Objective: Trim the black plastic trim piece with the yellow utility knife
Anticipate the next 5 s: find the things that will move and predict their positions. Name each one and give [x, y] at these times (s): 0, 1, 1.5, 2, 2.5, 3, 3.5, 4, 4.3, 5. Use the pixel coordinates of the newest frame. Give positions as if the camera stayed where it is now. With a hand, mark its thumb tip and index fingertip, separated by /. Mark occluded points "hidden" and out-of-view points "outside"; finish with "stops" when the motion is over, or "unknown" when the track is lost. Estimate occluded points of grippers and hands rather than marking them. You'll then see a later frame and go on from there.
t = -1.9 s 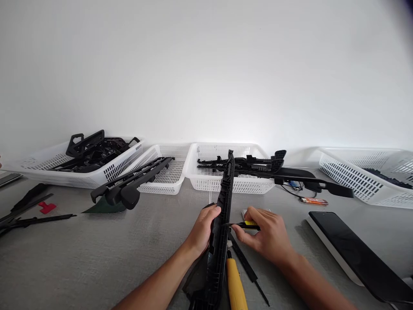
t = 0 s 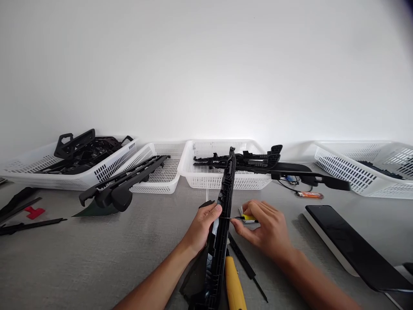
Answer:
long black plastic trim piece: [221, 226] [224, 227] [225, 227] [221, 227] [220, 228] [220, 228] [221, 231] [223, 244] [225, 247] [224, 249]
yellow and black utility knife: [248, 219] [250, 218] [251, 217] [250, 218] [250, 219] [250, 219] [251, 218] [253, 213] stops
left hand: [224, 204]/[216, 220] [225, 206]/[215, 224] [226, 208]/[215, 225] [224, 207]/[218, 221] [223, 208]/[219, 219] [223, 209]/[221, 214] [224, 206]/[221, 216] [225, 206]/[225, 218] [228, 210]/[225, 222] [221, 204]/[221, 218]
right hand: [232, 215]/[247, 221] [235, 215]/[250, 221] [237, 215]/[252, 221] [236, 214]/[249, 220] [235, 213]/[250, 222] [233, 215]/[250, 223] [235, 213]/[250, 222] [238, 208]/[252, 217] stops

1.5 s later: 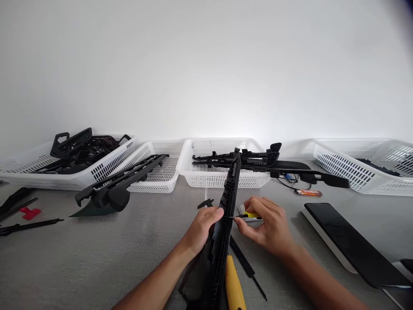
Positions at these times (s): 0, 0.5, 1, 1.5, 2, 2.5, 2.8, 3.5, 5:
long black plastic trim piece: [224, 226] [220, 226] [219, 227] [219, 228] [220, 230] [222, 244] stops
left hand: [225, 207]/[214, 225] [223, 206]/[217, 220] [222, 207]/[218, 218] [222, 209]/[220, 213] [223, 205]/[220, 215] [224, 205]/[224, 217] [227, 209]/[224, 221] [220, 203]/[220, 217] [224, 204]/[221, 220]

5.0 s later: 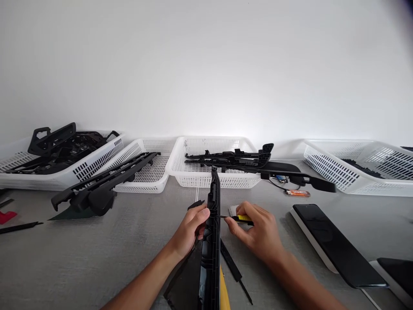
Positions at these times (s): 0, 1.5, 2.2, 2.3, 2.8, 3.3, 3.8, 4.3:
left hand: [213, 208]/[210, 224] [209, 205]/[203, 227] [210, 208]/[203, 230] [210, 208]/[201, 229] [212, 209]/[206, 230] [212, 210]/[205, 230] [212, 210]/[200, 230] [214, 211]/[201, 231]
right hand: [228, 214]/[242, 222] [226, 216]/[239, 224] [223, 221]/[235, 226] stops

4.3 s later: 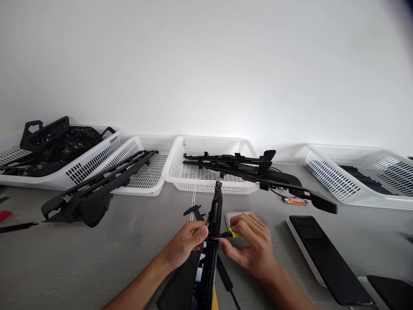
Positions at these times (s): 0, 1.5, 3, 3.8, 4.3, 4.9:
long black plastic trim piece: [205, 271] [206, 274] [200, 277] [196, 281] [197, 283] [197, 284]
yellow and black utility knife: [234, 232] [234, 233] [241, 225] stops
left hand: [209, 226]/[196, 241] [212, 230]/[198, 246] [211, 233]/[204, 246] [211, 223]/[198, 240] [213, 228]/[197, 242] [215, 232]/[205, 245]
right hand: [221, 233]/[235, 239] [222, 234]/[235, 238] [228, 218]/[239, 229] stops

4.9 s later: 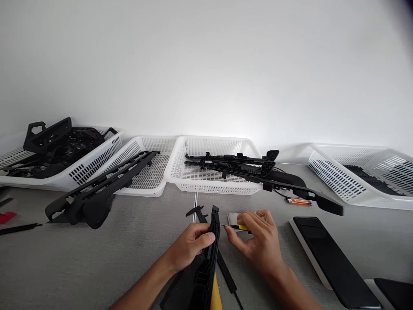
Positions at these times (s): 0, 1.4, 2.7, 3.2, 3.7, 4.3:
long black plastic trim piece: [201, 287] [202, 287] [198, 280] [198, 279] [196, 287] [195, 294]
yellow and black utility knife: [243, 227] [243, 227] [237, 228] [232, 224] [229, 226] [229, 225]
left hand: [219, 234]/[208, 247] [221, 235]/[208, 248] [212, 226]/[213, 238] [208, 225]/[213, 229] [210, 224]/[211, 234] [208, 224]/[206, 233]
right hand: [229, 221]/[242, 232] [229, 219]/[241, 230] [225, 220]/[236, 231] [220, 221]/[227, 226] [220, 222]/[222, 226] [221, 222]/[221, 228]

